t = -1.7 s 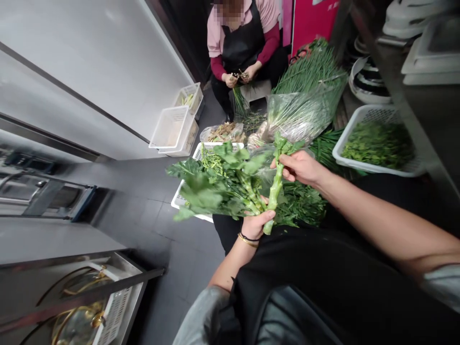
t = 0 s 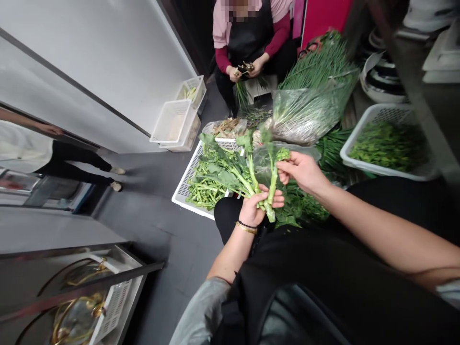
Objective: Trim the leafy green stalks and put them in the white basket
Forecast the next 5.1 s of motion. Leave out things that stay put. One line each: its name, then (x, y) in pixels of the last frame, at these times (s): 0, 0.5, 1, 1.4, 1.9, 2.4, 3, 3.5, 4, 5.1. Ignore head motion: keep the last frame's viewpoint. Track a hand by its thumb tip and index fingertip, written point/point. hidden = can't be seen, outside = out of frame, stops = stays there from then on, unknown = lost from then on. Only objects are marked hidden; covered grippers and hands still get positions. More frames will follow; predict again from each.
bunch of leafy green stalks: (244, 175) (246, 165) (245, 167) (247, 172) (259, 176) (250, 175) (181, 146) (239, 172) (235, 177) (240, 179)
right hand: (271, 167)/(276, 169) (268, 177)/(273, 181) (273, 167)/(273, 176) (283, 175)/(276, 188) (287, 165)/(283, 170) (285, 186)/(288, 190) (291, 208)/(301, 212) (271, 175)/(275, 182) (280, 169)/(265, 177) unknown

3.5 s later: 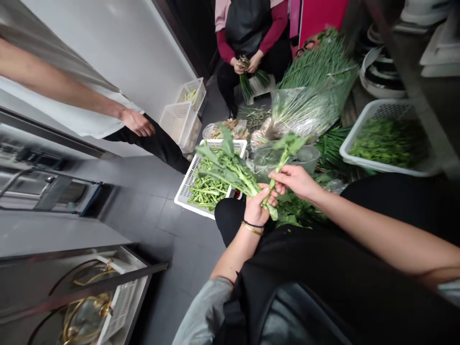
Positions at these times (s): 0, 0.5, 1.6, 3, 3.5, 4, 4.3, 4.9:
bunch of leafy green stalks: (237, 172) (233, 177) (238, 179) (254, 176) (242, 183) (240, 181) (242, 186) (264, 184)
left hand: (272, 189)/(270, 189) (271, 194)/(267, 191) (255, 194)/(258, 194) (268, 185)/(272, 188) (269, 189)/(267, 189) (262, 184)/(259, 186) (266, 190)/(262, 189) (274, 197)/(280, 199)
right hand: (268, 175)/(273, 181) (277, 169)/(263, 176) unknown

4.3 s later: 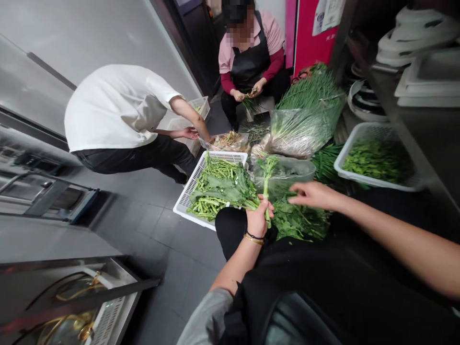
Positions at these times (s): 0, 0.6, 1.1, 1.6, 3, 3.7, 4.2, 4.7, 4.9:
bunch of leafy green stalks: (244, 194) (266, 192) (252, 195) (232, 195) hidden (260, 184) (252, 188) (256, 189) (268, 185)
left hand: (267, 198)/(264, 198) (275, 205)/(281, 208) (271, 199)/(274, 200) (259, 197)/(251, 191) unknown
right hand: (290, 198)/(293, 196) (281, 183)/(277, 180) (273, 192)/(280, 196) (274, 212)/(281, 214) (279, 214)/(282, 212) (280, 182)/(290, 187) (278, 209)/(282, 213) (278, 204)/(282, 206) (280, 191)/(277, 193)

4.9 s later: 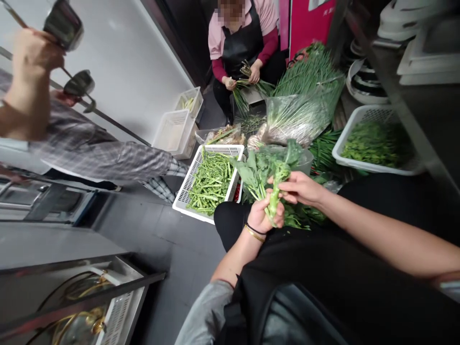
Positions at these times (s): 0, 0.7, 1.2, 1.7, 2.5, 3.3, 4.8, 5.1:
bunch of leafy green stalks: (264, 178) (243, 184) (250, 185) (251, 180) (247, 173) (258, 175) (260, 190) (269, 194)
left hand: (268, 191)/(278, 196) (256, 185)/(261, 186) (266, 188)/(271, 190) (268, 187)/(268, 188) (262, 196)/(268, 195) (265, 186)/(266, 192) (259, 186)/(267, 200) (265, 187)/(276, 202)
right hand: (276, 185)/(273, 186) (278, 210)/(282, 211) (267, 175)/(274, 180) (270, 178)/(283, 183) (259, 185)/(264, 186) (268, 195)/(274, 200) unknown

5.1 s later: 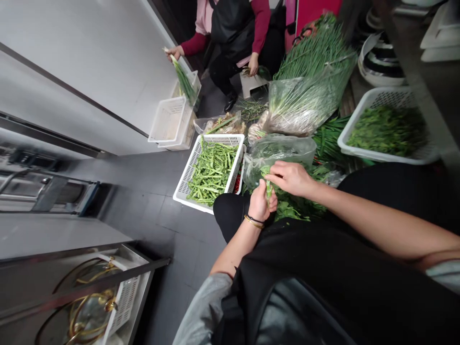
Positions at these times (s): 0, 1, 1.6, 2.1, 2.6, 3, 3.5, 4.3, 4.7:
bunch of leafy green stalks: hidden hidden hidden hidden hidden (278, 164) (271, 140) (252, 140) (254, 156)
clear plastic bag of greens: (280, 153) (270, 151) (274, 145) (261, 142) (264, 146) (267, 146) (280, 153) stops
left hand: (263, 177)/(275, 192) (230, 164)/(223, 156) (255, 176)/(256, 181) (254, 174)/(254, 179) (259, 175)/(258, 181) (258, 174)/(258, 179) (260, 158)/(257, 136) (261, 155)/(263, 155) (259, 173)/(265, 169)
right hand: (264, 174)/(271, 179) (276, 149)/(275, 146) (269, 170)/(273, 171) (272, 180)/(272, 166) (282, 183)/(276, 168) (283, 163)/(279, 160) (280, 133)/(268, 132) (267, 127)/(245, 124) (274, 176)/(257, 173)

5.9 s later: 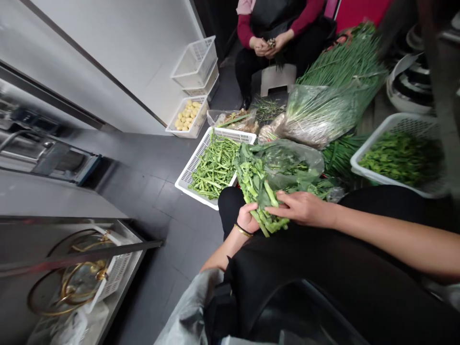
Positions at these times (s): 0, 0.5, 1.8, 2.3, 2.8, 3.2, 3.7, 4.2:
bunch of leafy green stalks: (257, 187) (251, 165) (258, 166) (249, 171) (250, 172) (249, 166) (260, 167) (265, 171)
single leafy green stalk: (280, 217) (282, 191) hidden hidden hidden hidden hidden hidden
left hand: (258, 203)/(269, 197) (251, 174)/(267, 172) (268, 187)/(268, 180) (259, 184)/(261, 183) (261, 185)/(263, 183) (266, 184)/(260, 181) (263, 182)/(268, 184) (271, 191)/(264, 188)
right hand: (284, 208)/(267, 208) (284, 194)/(274, 186) (271, 195)/(271, 185) (288, 186)/(285, 184) (272, 178)/(269, 179) (270, 159)/(281, 169) (273, 157)/(278, 167) (275, 151)/(276, 154)

